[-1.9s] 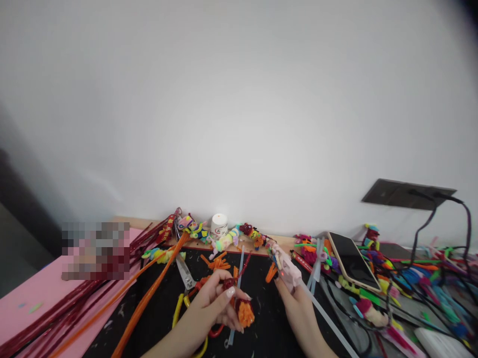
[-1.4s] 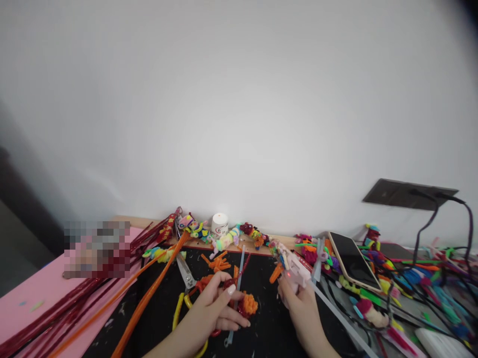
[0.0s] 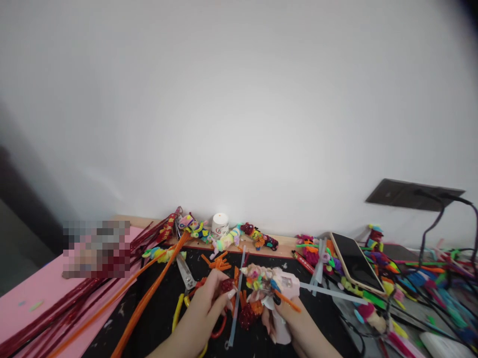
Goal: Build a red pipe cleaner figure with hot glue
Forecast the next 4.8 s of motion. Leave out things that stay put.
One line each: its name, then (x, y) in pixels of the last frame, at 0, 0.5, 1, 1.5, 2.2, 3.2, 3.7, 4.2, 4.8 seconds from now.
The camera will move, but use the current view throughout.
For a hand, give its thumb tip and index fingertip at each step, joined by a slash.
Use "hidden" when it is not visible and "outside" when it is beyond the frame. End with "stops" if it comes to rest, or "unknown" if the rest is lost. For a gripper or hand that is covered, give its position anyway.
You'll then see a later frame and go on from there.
pink hot glue gun: (279, 285) (278, 285) (278, 288) (283, 291) (271, 297) (269, 298) (269, 299) (270, 300) (268, 304)
red and orange pipe cleaner figure: (250, 313) (250, 313) (250, 313) (245, 311) (221, 286) stops
left hand: (233, 286)/(231, 292) (230, 294)/(236, 289) (240, 320)/(246, 290) (240, 320)/(247, 305) (217, 290)/(216, 284) (219, 291)/(216, 287) (221, 290)/(217, 286) (221, 288)/(218, 280) (218, 291)/(222, 279)
right hand: (274, 295)/(261, 305) (273, 297)/(263, 307) (273, 301)/(264, 315) (278, 306)/(272, 319) (260, 307)/(253, 304) (262, 306)/(249, 306) (260, 309)/(249, 306) (261, 309)/(251, 305) (262, 315)/(260, 321)

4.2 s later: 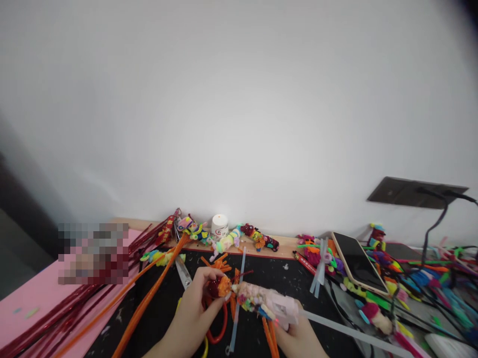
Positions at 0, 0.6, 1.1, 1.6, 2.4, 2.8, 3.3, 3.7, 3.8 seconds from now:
pink hot glue gun: (270, 303) (268, 307) (268, 307) (269, 310) (267, 311) (264, 317) (254, 325) (271, 307) (274, 302)
right hand: (261, 313)/(251, 309) (263, 319)/(261, 326) (264, 319)/(260, 323) (264, 322)/(263, 322) (263, 321)/(264, 329) (261, 323)/(272, 333) (266, 318)/(258, 305) (264, 309)/(264, 311) (264, 309)/(268, 318)

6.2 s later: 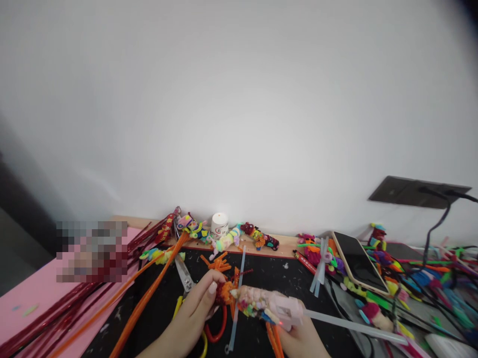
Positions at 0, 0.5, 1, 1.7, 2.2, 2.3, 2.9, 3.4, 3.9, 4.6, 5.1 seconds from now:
red and orange pipe cleaner figure: (225, 292) (223, 290) (224, 294) (222, 291) (223, 292) (222, 291) (220, 289) (222, 293) (226, 301) (225, 299) (219, 284)
left hand: (217, 282)/(223, 290) (214, 280)/(223, 282) (216, 282)/(221, 292) (213, 276)/(220, 286) (214, 279)/(220, 291) (213, 278)/(220, 288) (211, 275)/(221, 279) (214, 279)/(221, 291) (219, 286)/(224, 300) (217, 284)/(223, 297) (211, 275)/(220, 275)
right hand: (263, 315)/(259, 319) (265, 316)/(260, 324) (263, 313)/(254, 307) (263, 314)/(255, 317) (264, 312)/(254, 316) (264, 313)/(255, 315) (263, 314)/(254, 315) (264, 310)/(254, 310) (263, 314)/(253, 312) (265, 310)/(257, 306) (264, 312)/(259, 303)

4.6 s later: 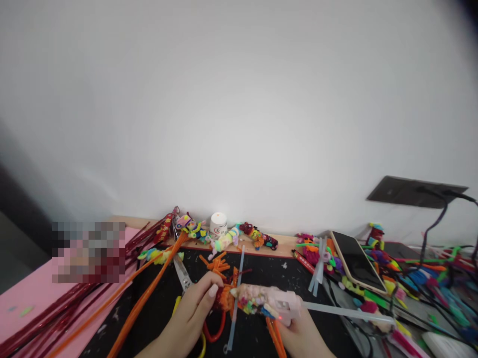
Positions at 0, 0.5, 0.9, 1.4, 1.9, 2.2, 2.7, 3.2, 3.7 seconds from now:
pink hot glue gun: (272, 302) (275, 301) (269, 283) (260, 283) (268, 277) (268, 275) stops
red and orange pipe cleaner figure: (224, 298) (218, 283) (217, 271) (222, 281) (225, 293) (235, 309) (241, 321) (245, 324) (243, 325)
left hand: (216, 284)/(222, 296) (210, 275)/(219, 274) (214, 278)/(218, 258) (225, 290)/(227, 273) (235, 309)/(224, 297) (246, 332)/(236, 308) (247, 339)/(246, 314) (244, 339)/(247, 319) (245, 346)/(246, 314)
right hand: (264, 310)/(256, 306) (263, 312)/(258, 303) (273, 298)/(267, 275) (276, 299)/(266, 272) (290, 295)/(276, 270) (291, 295)/(277, 267) (287, 296)/(276, 269) stops

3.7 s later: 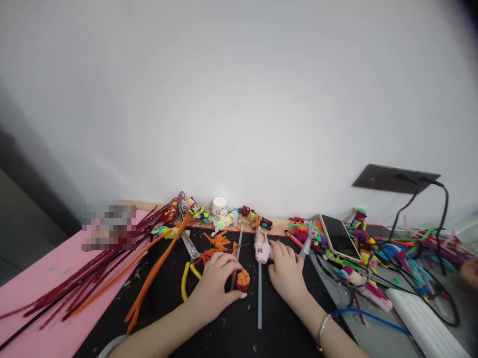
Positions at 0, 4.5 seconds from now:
red and orange pipe cleaner figure: (241, 281) (231, 317)
left hand: (243, 296)/(244, 273) (216, 313)/(248, 322)
right hand: (278, 265)/(270, 243) (294, 310)/(275, 298)

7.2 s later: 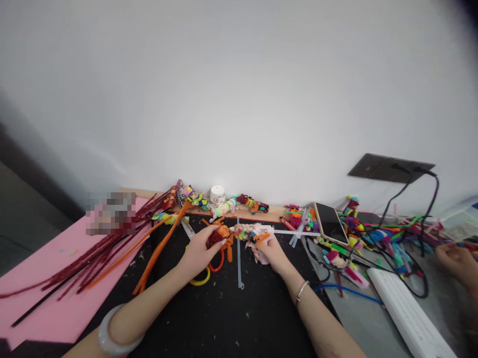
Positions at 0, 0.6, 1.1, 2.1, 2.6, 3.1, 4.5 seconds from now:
pink hot glue gun: (258, 237) (257, 237) (258, 236) (257, 236) (257, 235) (256, 236) (260, 219)
red and orange pipe cleaner figure: (220, 235) (219, 234) (220, 234) (221, 236) (220, 235) (221, 234) (223, 218)
left hand: (224, 240)/(224, 232) (223, 238)/(223, 231) (223, 239)/(223, 230) (223, 240)/(224, 229) (222, 239)/(224, 229) (222, 238)/(224, 227) (225, 221)/(227, 216)
right hand: (250, 240)/(251, 244) (249, 242)/(250, 244) (252, 239)/(251, 243) (251, 239)/(250, 245) (252, 238)/(250, 244) (252, 238)/(249, 245) (261, 223)/(253, 231)

